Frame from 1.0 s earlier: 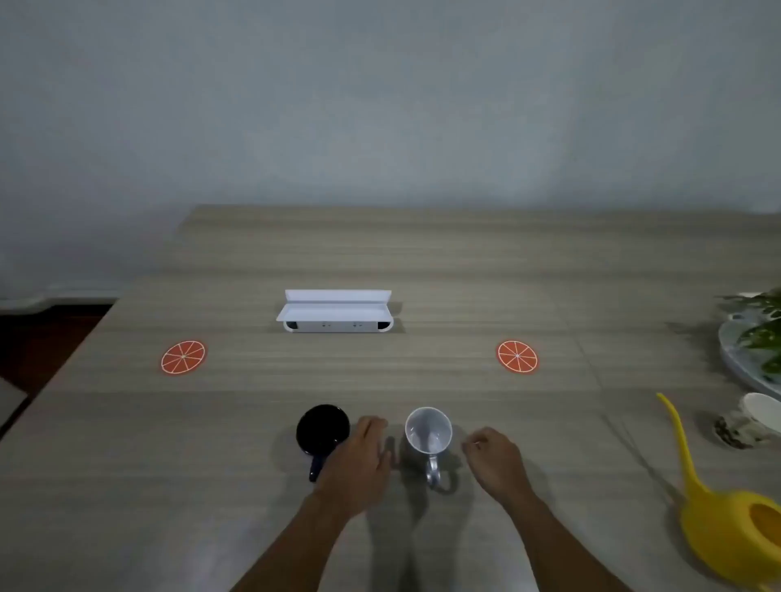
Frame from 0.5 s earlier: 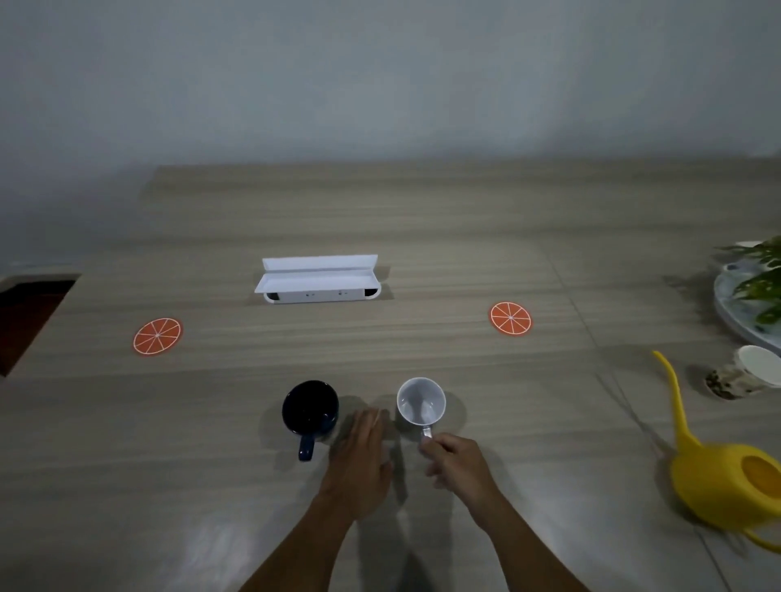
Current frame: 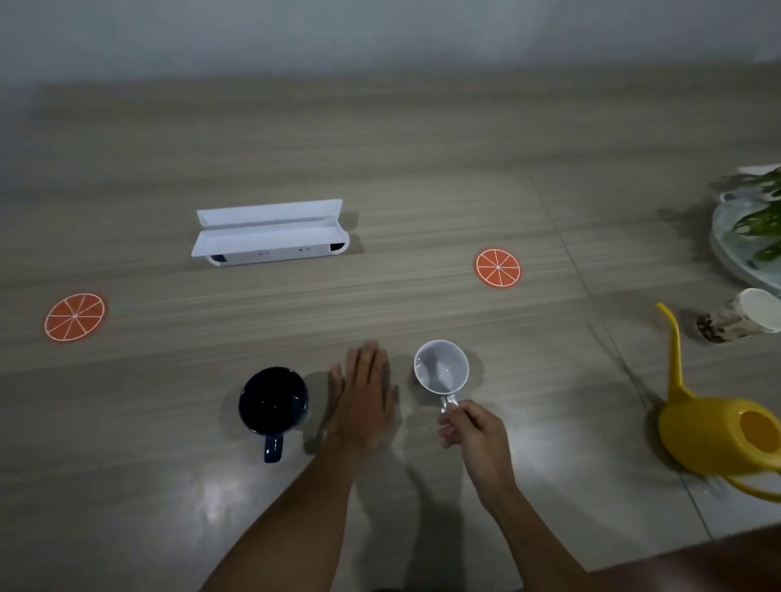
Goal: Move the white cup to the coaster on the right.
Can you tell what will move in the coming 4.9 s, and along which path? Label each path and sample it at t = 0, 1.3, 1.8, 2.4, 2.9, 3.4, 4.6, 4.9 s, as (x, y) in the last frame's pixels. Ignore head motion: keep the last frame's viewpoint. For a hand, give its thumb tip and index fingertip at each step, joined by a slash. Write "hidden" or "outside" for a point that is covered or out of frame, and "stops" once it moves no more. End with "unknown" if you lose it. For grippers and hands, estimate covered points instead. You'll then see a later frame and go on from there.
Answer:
white cup: (441, 371) (488, 294) (506, 251) (512, 250) stops
right hand: (450, 408)/(441, 424) (488, 317)/(469, 339) (509, 270)/(495, 289) (517, 270)/(508, 287) (520, 268)/(513, 288) (522, 268)/(513, 284) (524, 263)/(510, 277) (517, 268)/(520, 275)

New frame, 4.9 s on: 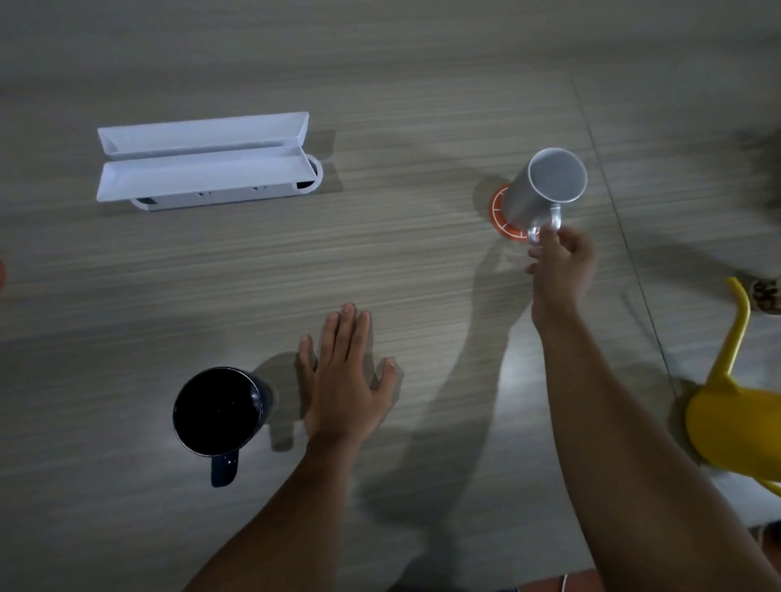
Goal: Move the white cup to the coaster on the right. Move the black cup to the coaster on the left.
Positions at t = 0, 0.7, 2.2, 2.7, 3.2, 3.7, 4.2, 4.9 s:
black cup: (221, 413) (221, 413) (217, 408) (128, 395) outside outside outside outside
left hand: (384, 358)/(357, 312) (336, 464)/(326, 413) (93, 469)/(76, 420) (73, 465)/(29, 418) (84, 461)/(46, 417) stops
right hand: (545, 223)/(547, 232) (411, 381)/(399, 392) (179, 466)/(159, 475) (131, 442)/(108, 479) outside outside outside outside

